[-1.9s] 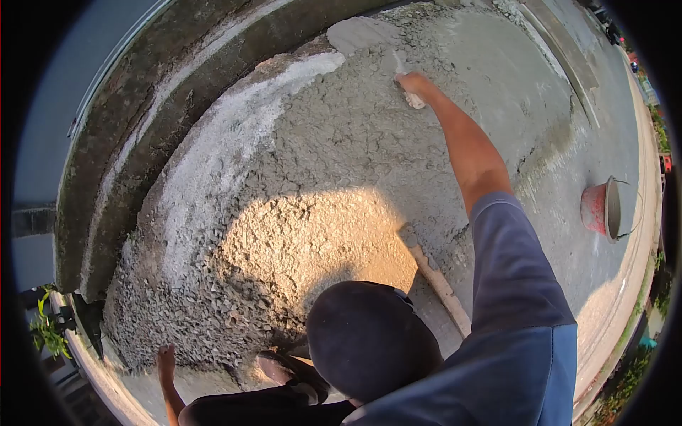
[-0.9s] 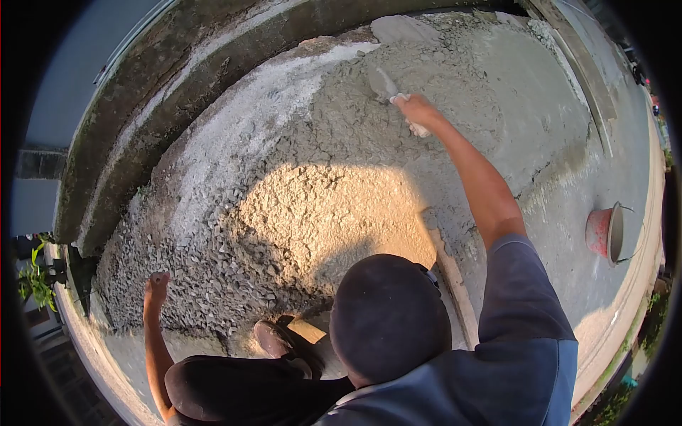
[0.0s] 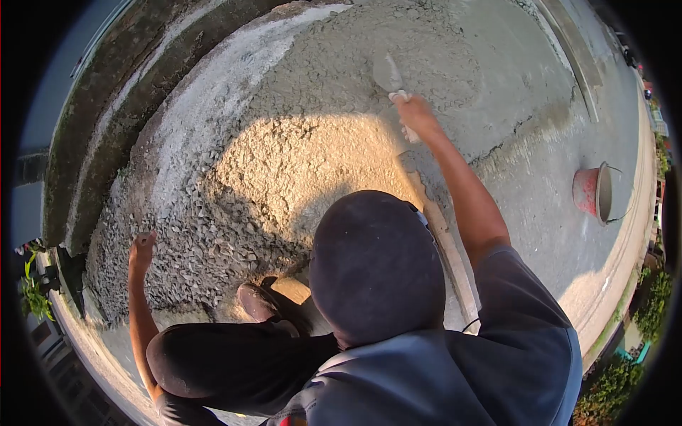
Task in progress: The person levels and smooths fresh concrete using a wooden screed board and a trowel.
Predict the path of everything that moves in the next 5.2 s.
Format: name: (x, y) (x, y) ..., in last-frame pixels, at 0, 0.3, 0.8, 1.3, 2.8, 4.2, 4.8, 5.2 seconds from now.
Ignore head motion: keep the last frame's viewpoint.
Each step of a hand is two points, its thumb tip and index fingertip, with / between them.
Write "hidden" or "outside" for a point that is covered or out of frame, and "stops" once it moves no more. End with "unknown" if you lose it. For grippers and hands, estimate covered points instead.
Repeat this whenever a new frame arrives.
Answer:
metal trowel with wooden handle: (395, 87) (374, 100) (428, 113) (430, 50) (587, 128) (461, 77) (461, 40) (453, 33)
left hand: (152, 233)/(146, 234) (149, 221)/(143, 223) (152, 230)/(146, 234) (135, 219)/(131, 220) (662, 214)/(651, 205) (577, 74)/(562, 55) (579, 77)/(563, 55) (576, 74)/(561, 49)
right hand: (391, 94)/(398, 109) (369, 111)/(382, 117) (442, 127)/(456, 122) (427, 57)/(443, 57) (599, 142)/(592, 136) (481, 90)/(478, 86) (472, 46)/(473, 46) (460, 38)/(463, 40)

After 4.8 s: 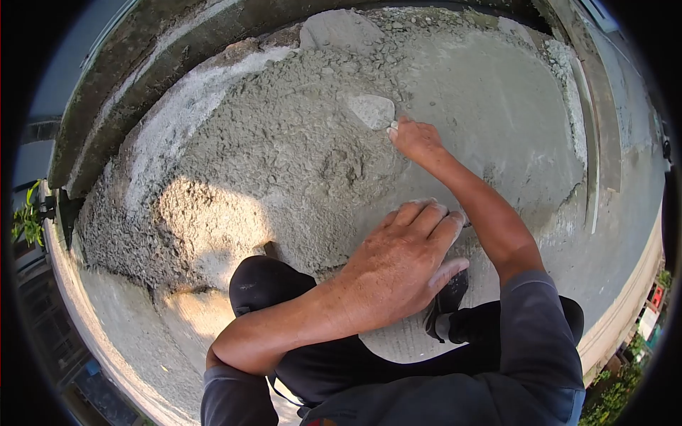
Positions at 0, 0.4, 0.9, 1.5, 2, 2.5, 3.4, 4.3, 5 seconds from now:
metal trowel with wooden handle: (384, 118) (381, 105) (389, 134) (415, 136) (381, 144) (317, 124) (340, 100) (365, 76) (376, 122)
left hand: (459, 269)/(457, 217) (439, 273)/(438, 216) (436, 295)/(436, 240) (443, 278)/(443, 226) (451, 296)/(451, 246) (426, 292)/(418, 232) (417, 291)/(407, 226) (401, 269)/(392, 211) (435, 260)/(428, 204)
right hand: (393, 130)/(404, 126) (385, 113)/(398, 113) (402, 149)/(417, 141) (422, 144)/(437, 141) (375, 148)/(392, 162) (312, 134)/(330, 142) (343, 112)/(359, 116) (368, 85)/(380, 92) (384, 123)/(400, 132)

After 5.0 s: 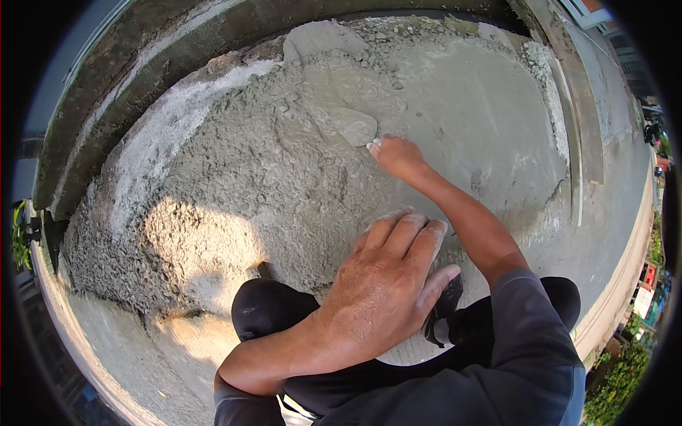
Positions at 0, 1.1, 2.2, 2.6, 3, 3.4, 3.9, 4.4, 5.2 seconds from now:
metal trowel with wooden handle: (365, 135) (390, 93) (301, 101) (291, 101) (229, 220) (322, 129) (399, 145) (393, 124) (512, 239)
left hand: (448, 275)/(439, 223) (437, 277)/(428, 228) (400, 324)/(378, 276) (340, 360)/(318, 315) (327, 348)/(304, 305) (356, 327)/(339, 296) (436, 264)/(429, 237) (454, 241)/(449, 219) (464, 383)/(441, 369)
right hand: (374, 137)/(389, 145) (392, 93)/(400, 107) (300, 106)/(315, 105) (280, 108)/(297, 113) (228, 224)/(241, 215) (319, 144)/(336, 144) (406, 154)/(417, 160) (405, 135)/(403, 142) (519, 291)/(521, 282)

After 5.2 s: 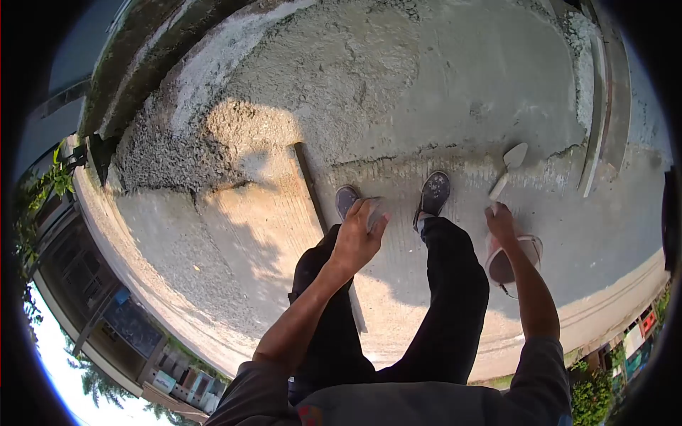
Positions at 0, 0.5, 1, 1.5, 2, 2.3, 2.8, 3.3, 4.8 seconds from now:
long wooden screed board: (320, 229) (320, 229) (320, 229) (320, 229) (327, 236) (365, 231) (388, 209) (374, 195) (326, 174)
left hand: (386, 218)/(374, 204) (233, 272)/(231, 260) (232, 265)/(232, 254) (294, 258)/(300, 251) (309, 217)/(320, 214) (349, 219)/(357, 218) (368, 208)/(381, 203) (357, 201)/(367, 191) (307, 170)/(316, 154)
right hand: (488, 208)/(494, 204) (446, 358)/(449, 361) (328, 334)/(334, 335) (325, 307)/(333, 308) (335, 284)/(344, 285) (360, 288)/(367, 291) (376, 268)/(386, 272) (367, 250)/(376, 254) (320, 219)/(329, 222)

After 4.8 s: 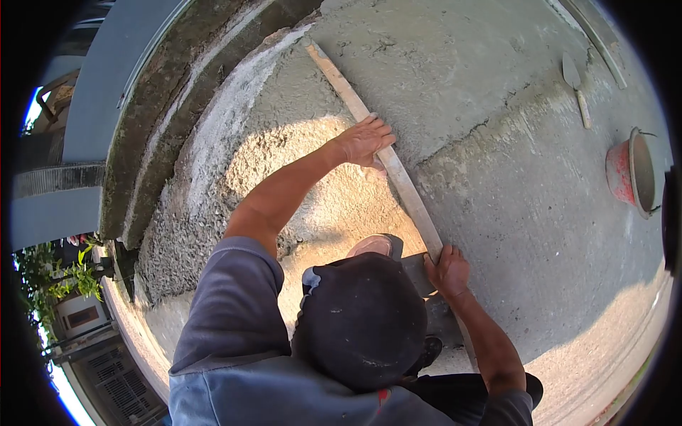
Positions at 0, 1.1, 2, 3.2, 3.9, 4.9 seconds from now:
long wooden screed board: (409, 196) (455, 181) (387, 185) (377, 201) (509, 228) (469, 176)
left hand: (384, 175)/(389, 145) (433, 163)/(436, 136) (360, 166)/(362, 138) (332, 176)/(333, 149) (504, 244)/(518, 227) (450, 162)/(458, 135)
right hand: (428, 259)/(444, 255) (473, 252)/(488, 249) (419, 249)/(433, 242) (409, 248)/(421, 237) (494, 331)/(507, 329) (481, 260)/(495, 257)

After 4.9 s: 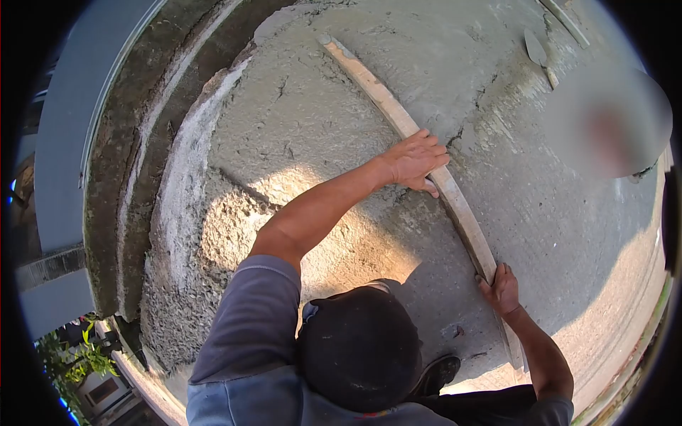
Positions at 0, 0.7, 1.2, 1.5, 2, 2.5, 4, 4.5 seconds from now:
long wooden screed board: (453, 197) (426, 200) (430, 202) (467, 208) (476, 227) (472, 244) (404, 272) (454, 249)
left hand: (432, 195)/(435, 162) (399, 186)/(397, 154) (401, 186)/(401, 155) (453, 219)/(459, 195) (455, 231)/(473, 205) (482, 281)/(489, 258) (356, 258)/(349, 231) (463, 282)/(472, 265)
right hand: (480, 280)/(495, 274) (459, 270)/(474, 262) (466, 267)/(480, 259) (504, 288)/(519, 273) (527, 320)/(533, 313) (522, 346)/(534, 338) (475, 330)/(488, 319) (504, 364)/(516, 356)

